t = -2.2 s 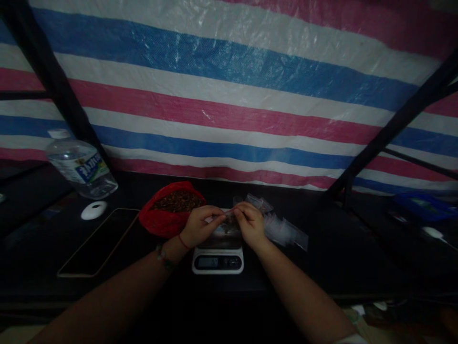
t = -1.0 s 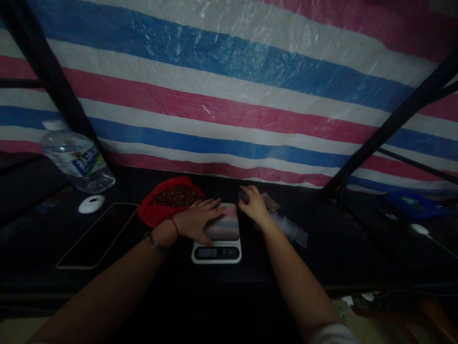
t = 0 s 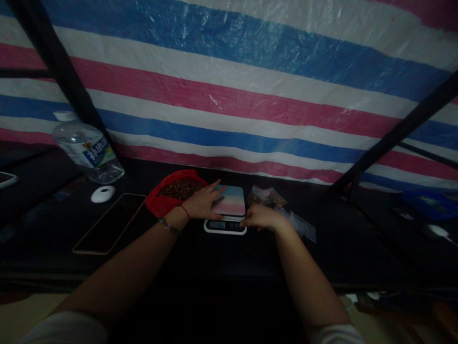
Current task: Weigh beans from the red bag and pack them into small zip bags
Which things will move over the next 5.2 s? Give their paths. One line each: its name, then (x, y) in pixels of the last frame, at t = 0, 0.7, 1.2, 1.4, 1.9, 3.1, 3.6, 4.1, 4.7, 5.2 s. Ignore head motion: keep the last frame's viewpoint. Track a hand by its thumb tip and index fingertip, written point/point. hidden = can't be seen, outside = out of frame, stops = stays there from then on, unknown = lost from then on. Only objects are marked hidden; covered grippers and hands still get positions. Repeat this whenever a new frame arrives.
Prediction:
small clear zip bag: hidden hidden hidden hidden hidden hidden (288, 213) (258, 191) (222, 192) (222, 196)
left hand: (221, 220)/(226, 187) (217, 200)/(216, 177) (204, 192)/(208, 183) (205, 193)/(210, 185) (207, 213)/(213, 188) (208, 214)/(212, 186) (213, 202)/(213, 182) (222, 210)/(222, 175) (217, 203)/(223, 178) (220, 210)/(225, 181)
right hand: (241, 226)/(248, 229) (240, 226)/(249, 229) (253, 210)/(252, 214) (251, 208)/(250, 212) (241, 225)/(250, 227) (281, 201)/(277, 195) (296, 227)/(292, 209) (257, 202)/(257, 180) (234, 190)/(231, 190) (232, 198)/(225, 188)

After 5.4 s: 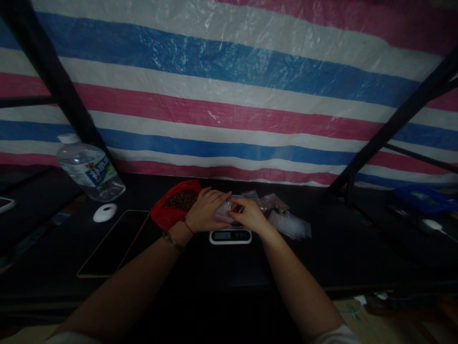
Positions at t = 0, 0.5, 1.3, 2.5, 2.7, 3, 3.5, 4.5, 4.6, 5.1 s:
red plastic bag of beans: (175, 203) (175, 203) (185, 207) (183, 203) (183, 205) (181, 206) (180, 201) stops
small clear zip bag: (224, 210) (202, 192) (168, 212) hidden hidden (164, 217) (167, 224) (167, 210) (166, 210) (160, 196)
small clear measuring cup: hidden (238, 200) hidden hidden hidden hidden hidden hidden hidden (201, 191)
left hand: (229, 226)/(231, 195) (208, 197)/(205, 184) (174, 219)/(173, 211) (187, 226)/(190, 220) (177, 218)/(180, 214) (169, 217)/(167, 214) (175, 228)/(175, 218) (174, 214)/(170, 210) (173, 213)/(170, 209) (173, 197)/(164, 187)
right hand: (231, 213)/(225, 203) (236, 206)/(232, 194) (200, 206)/(195, 208) (205, 195)/(204, 193) (206, 199)/(202, 195) (198, 197)/(198, 196) (202, 180)/(197, 178) (186, 207)/(178, 205) (185, 206)/(176, 203) (199, 198)/(198, 187)

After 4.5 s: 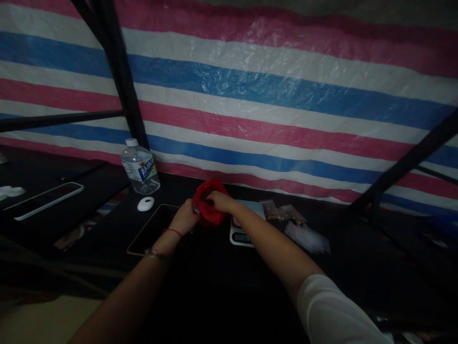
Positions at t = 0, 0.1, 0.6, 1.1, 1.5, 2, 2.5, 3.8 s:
small clear zip bag: (195, 207) (195, 207) (196, 193) (234, 191) (229, 195) (242, 205) (251, 217) (249, 209)
small clear measuring cup: hidden hidden (225, 194) (260, 205) (257, 209) (257, 209) (258, 216) (260, 207)
left hand: (201, 211)/(198, 207) (200, 210)/(197, 207) (207, 196)/(199, 186) (244, 194)/(237, 185) (238, 197)/(232, 189) (250, 211)/(247, 192) (258, 222)/(263, 204) (255, 219)/(250, 203)
right hand: (210, 207)/(203, 204) (210, 206)/(202, 202) (223, 200)/(222, 190) (257, 210)/(256, 199) (274, 202)/(269, 196) (270, 206)/(265, 199) (256, 215)/(251, 211) (257, 213)/(259, 200)

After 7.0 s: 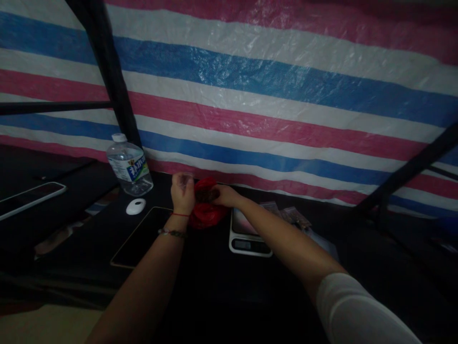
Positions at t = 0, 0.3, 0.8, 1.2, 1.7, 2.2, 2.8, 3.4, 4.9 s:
small clear zip bag: (184, 183) (200, 186) (197, 185) (230, 202) (234, 204) (231, 203) (232, 204) (232, 202) (237, 218)
small clear measuring cup: (213, 195) (216, 195) (218, 191) (252, 207) (254, 215) (254, 215) (254, 215) (254, 215) (221, 193)
left hand: (192, 180)/(188, 177) (209, 187)/(202, 180) (206, 187)/(200, 180) (238, 206)/(235, 196) (241, 208)/(240, 202) (239, 207)/(237, 202) (241, 209)/(238, 203) (243, 213)/(235, 199) (243, 227)/(247, 212)
right hand: (212, 205)/(209, 198) (213, 205)/(209, 198) (215, 201)/(214, 188) (252, 213)/(250, 201) (274, 207)/(272, 199) (277, 207)/(271, 203) (274, 208)/(269, 204) (264, 212)/(261, 205) (219, 199)/(215, 188)

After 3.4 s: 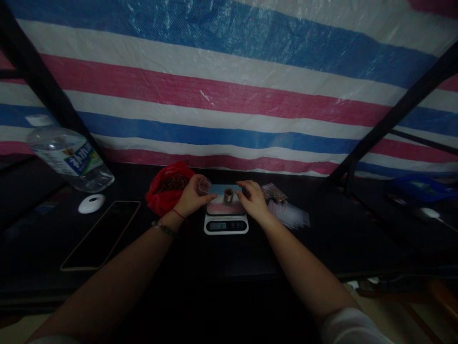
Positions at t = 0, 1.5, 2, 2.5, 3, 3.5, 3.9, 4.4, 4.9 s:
small clear zip bag: (203, 185) (206, 201) (208, 200) (208, 199) (208, 199) (207, 200) (209, 199) (207, 200) (201, 189)
small clear measuring cup: (228, 196) (191, 178) (192, 175) (193, 175) (193, 175) (192, 177) (207, 175) (193, 177) (223, 184)
left hand: (215, 195)/(206, 182) (213, 209)/(217, 193) (213, 208)/(217, 193) (214, 208)/(218, 192) (214, 208)/(218, 192) (214, 208)/(218, 192) (214, 208)/(218, 193) (213, 207)/(217, 192) (208, 194)/(208, 181)
right hand: (237, 191)/(235, 184) (190, 184)/(186, 173) (188, 183)/(185, 173) (189, 184)/(184, 174) (189, 183)/(184, 173) (191, 184)/(186, 171) (202, 183)/(200, 170) (191, 185)/(186, 175) (224, 187)/(224, 176)

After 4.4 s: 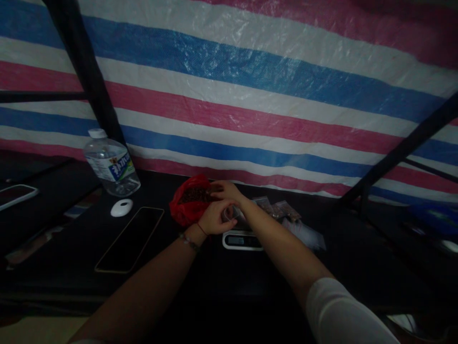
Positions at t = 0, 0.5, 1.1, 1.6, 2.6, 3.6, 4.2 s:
small clear zip bag: (230, 213) (224, 202) (219, 196) (221, 197) (227, 204) (226, 205) (235, 212)
small clear measuring cup: (215, 189) (243, 199) (246, 209) (246, 209) (246, 207) (250, 205) (246, 211)
left hand: (235, 221)/(239, 207) (230, 208)/(230, 195) (226, 201)/(224, 190) (228, 202)/(224, 187) (233, 210)/(233, 202) (232, 209)/(233, 202) (240, 222)/(242, 205)
right hand: (211, 197)/(207, 187) (243, 202)/(243, 191) (259, 200)/(259, 191) (269, 198)/(262, 195) (245, 209)/(245, 196) (247, 209)/(247, 198) (243, 214)/(242, 205)

